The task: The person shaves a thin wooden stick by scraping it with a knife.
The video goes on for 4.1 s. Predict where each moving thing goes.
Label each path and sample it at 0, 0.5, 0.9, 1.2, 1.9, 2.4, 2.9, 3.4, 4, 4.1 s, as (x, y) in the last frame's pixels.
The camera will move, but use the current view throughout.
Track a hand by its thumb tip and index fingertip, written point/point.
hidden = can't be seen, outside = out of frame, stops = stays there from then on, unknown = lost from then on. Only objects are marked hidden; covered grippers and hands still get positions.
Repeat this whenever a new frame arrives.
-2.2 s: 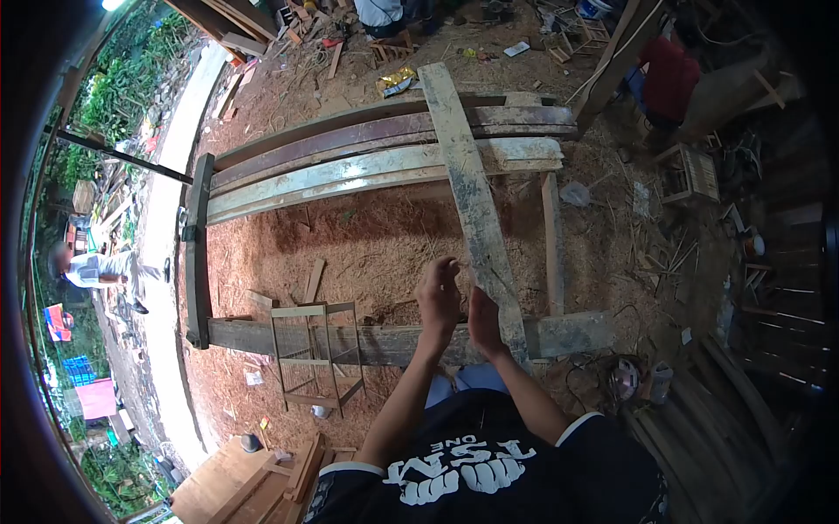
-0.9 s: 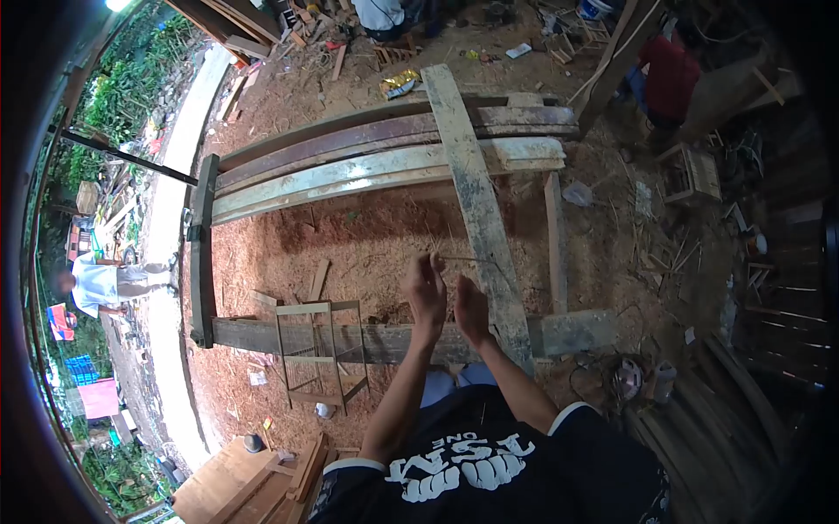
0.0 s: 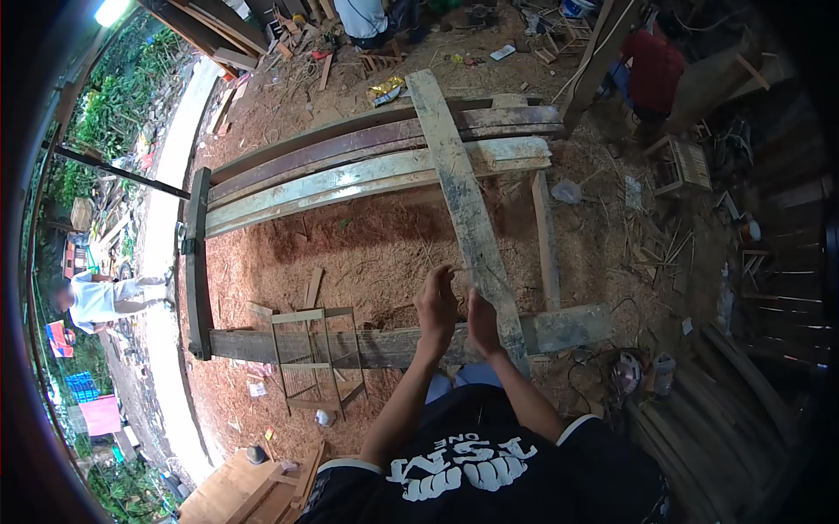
thin wooden stick: (467, 270) (473, 271) (448, 278) (401, 266) (272, 245) (316, 213) (313, 187) (298, 236) (250, 275) (253, 279)
knife with dark handle: (472, 280) (468, 281) (469, 274) (403, 271) (260, 318) (263, 305) (280, 313) (280, 343) (253, 341) (254, 346)
left hand: (445, 275)/(447, 266) (449, 279)/(450, 271) (397, 292)/(402, 287) (328, 334)/(335, 327) (265, 344)/(280, 334) (285, 328)/(300, 318) (291, 313)/(302, 289) (281, 350)/(287, 322) (255, 370)/(256, 347) (256, 375)/(258, 351)
right hand: (472, 293)/(469, 306) (467, 296)/(462, 303) (463, 274)/(461, 297) (384, 285)/(398, 301) (260, 350)/(284, 332) (268, 331)/(300, 316) (284, 337)/(312, 314) (282, 358)/(308, 328) (261, 360)/(274, 333) (263, 363)/(275, 338)

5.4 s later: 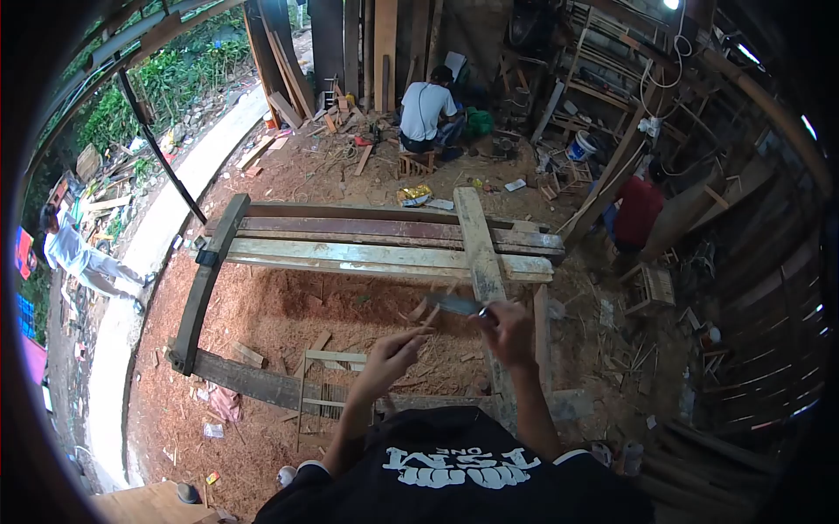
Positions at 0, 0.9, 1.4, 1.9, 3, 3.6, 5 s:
thin wooden stick: (433, 316) (433, 240) (473, 267) (459, 236) (468, 252) (463, 251) (456, 245)
knife with dark handle: (461, 305) (451, 263) (528, 229) (465, 266) (472, 264) (444, 283) (478, 268)
left hand: (421, 340)/(433, 332) (425, 274)/(428, 256) (432, 310)/(444, 295) (441, 272)/(450, 259) (445, 283)/(456, 281) (441, 285)/(449, 279) (437, 284)/(445, 273)
right hand: (468, 317)/(484, 310) (458, 271)/(468, 269) (534, 241)/(538, 252) (477, 275)/(478, 278) (483, 273)/(486, 280) (450, 293)/(462, 286) (482, 278)/(493, 280)

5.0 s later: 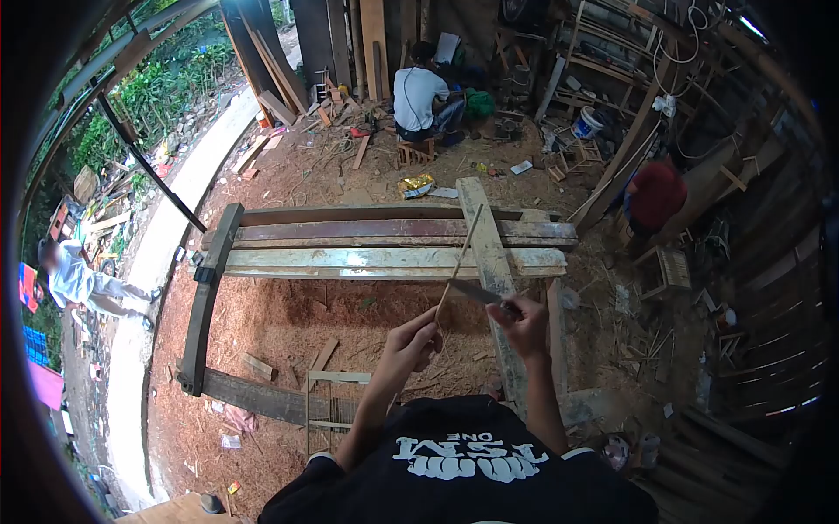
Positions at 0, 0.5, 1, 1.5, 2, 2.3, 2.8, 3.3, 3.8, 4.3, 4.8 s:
thin wooden stick: (454, 275) (471, 279) (474, 280) (430, 277) (462, 283) (478, 302) (456, 352) (456, 368) (410, 383) (447, 384) (441, 373)
knife with dark handle: (482, 295) (443, 326) (443, 333) (495, 280) (458, 318) (453, 345) (508, 342) (419, 405) (448, 387) (424, 403) (490, 357)
left hand: (432, 326)/(442, 308) (446, 329)/(454, 307) (447, 337)/(451, 313) (419, 325)/(422, 303) (444, 326)/(452, 317) (451, 352)/(455, 330) (433, 393)/(436, 374) (415, 416)/(421, 416) (386, 425)/(395, 408) (418, 422)/(426, 420) (429, 398)/(437, 383)
right hand: (487, 309)/(501, 307) (447, 339)/(464, 328) (450, 344)/(469, 324) (501, 294)/(514, 296) (460, 333)/(475, 321) (457, 358)/(476, 342) (505, 357)/(532, 360) (420, 421)/(447, 406) (442, 402)/(474, 404) (426, 424)/(457, 411) (490, 372)/(517, 365)

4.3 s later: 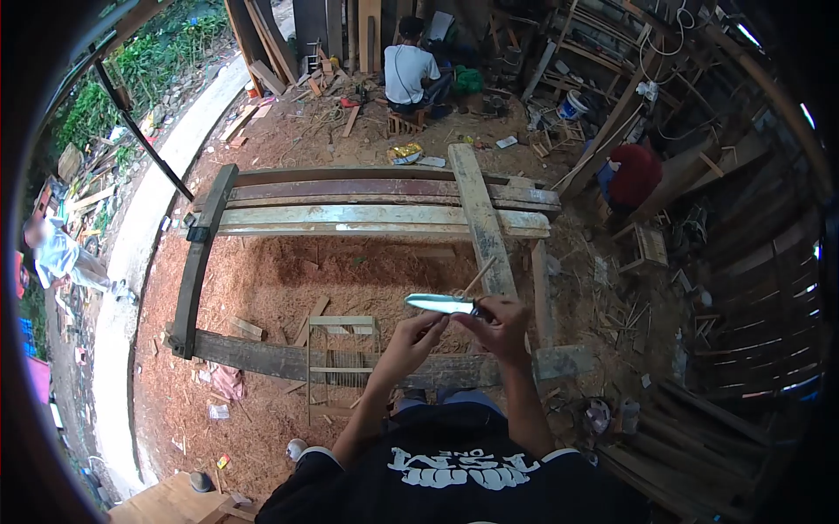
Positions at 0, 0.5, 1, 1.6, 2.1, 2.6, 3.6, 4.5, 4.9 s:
thin wooden stick: (468, 287) (463, 277) (487, 250) (494, 235) (445, 244) (491, 235) (493, 245) (485, 256) (507, 262)
knife with dark handle: (450, 304) (503, 265) (516, 238) (488, 243) (552, 220) (490, 256) (503, 267) (539, 247) (495, 286)
left hand: (443, 323)/(448, 326) (454, 298)/(458, 289) (475, 275)/(479, 254) (473, 270)/(477, 251) (441, 271)/(439, 261) (483, 257)/(486, 246) (484, 273)/(485, 258) (479, 287)/(478, 268) (493, 292)/(495, 273)
right hand: (453, 322)/(478, 313) (505, 276)/(524, 276) (515, 249)/(534, 247) (493, 251)/(510, 253) (555, 228)/(562, 241) (499, 265)/(504, 266) (510, 277)/(515, 276) (548, 259)/(546, 268) (504, 296)/(509, 293)

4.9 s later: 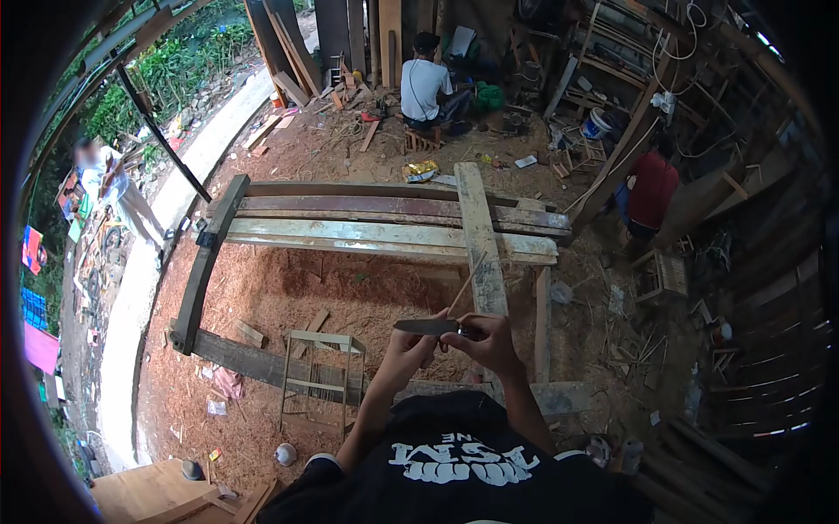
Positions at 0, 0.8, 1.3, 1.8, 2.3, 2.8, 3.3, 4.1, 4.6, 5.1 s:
thin wooden stick: (456, 300) (439, 302) (466, 304) (456, 282) (458, 305) (431, 301) (441, 298) (440, 291) (440, 310) (445, 297)
knife with dark handle: (437, 326) (470, 299) (445, 333) (470, 303) (445, 331) (476, 290) (427, 323) (446, 316) (475, 293) (450, 320)
left hand: (435, 333)/(443, 310) (424, 329)/(432, 308) (444, 335)/(451, 317) (438, 318)/(445, 302) (437, 338)/(446, 321) (413, 329)/(423, 317) (421, 329)/(428, 323) (426, 324)/(432, 307) (427, 340)/(435, 321) (432, 333)/(438, 315)
right hand: (442, 340)/(456, 335) (475, 313)/(489, 312) (455, 338)/(471, 324) (476, 318)/(487, 310) (454, 341)/(471, 323) (478, 300)/(497, 298) (450, 320)/(475, 317) (460, 333)/(466, 318) (488, 303)/(491, 295) (463, 331)/(468, 324)

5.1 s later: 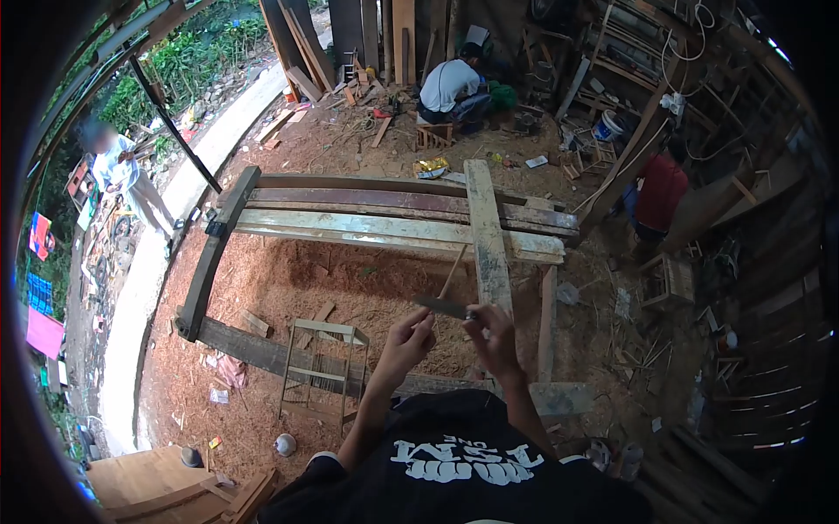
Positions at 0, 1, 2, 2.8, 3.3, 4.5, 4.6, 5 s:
thin wooden stick: (446, 286) (444, 295) (431, 251) (443, 306) (429, 309) (431, 206) (450, 209) (473, 228)
knife with dark handle: (450, 309) (430, 314) (472, 248) (470, 284) (492, 332) (448, 306) (434, 300) (439, 309)
left hand: (431, 321)/(438, 304) (429, 318)/(433, 300) (416, 284)/(424, 265) (409, 331)/(427, 308) (415, 318)/(416, 289) (418, 300)/(430, 303) (421, 304)/(433, 309) (423, 330)/(430, 333)
right hand: (462, 321)/(467, 314) (447, 328)/(455, 319) (487, 262)/(490, 257) (470, 300)/(485, 283) (476, 327)/(475, 333) (458, 311)/(464, 307) (449, 317)/(456, 309) (453, 321)/(460, 308)

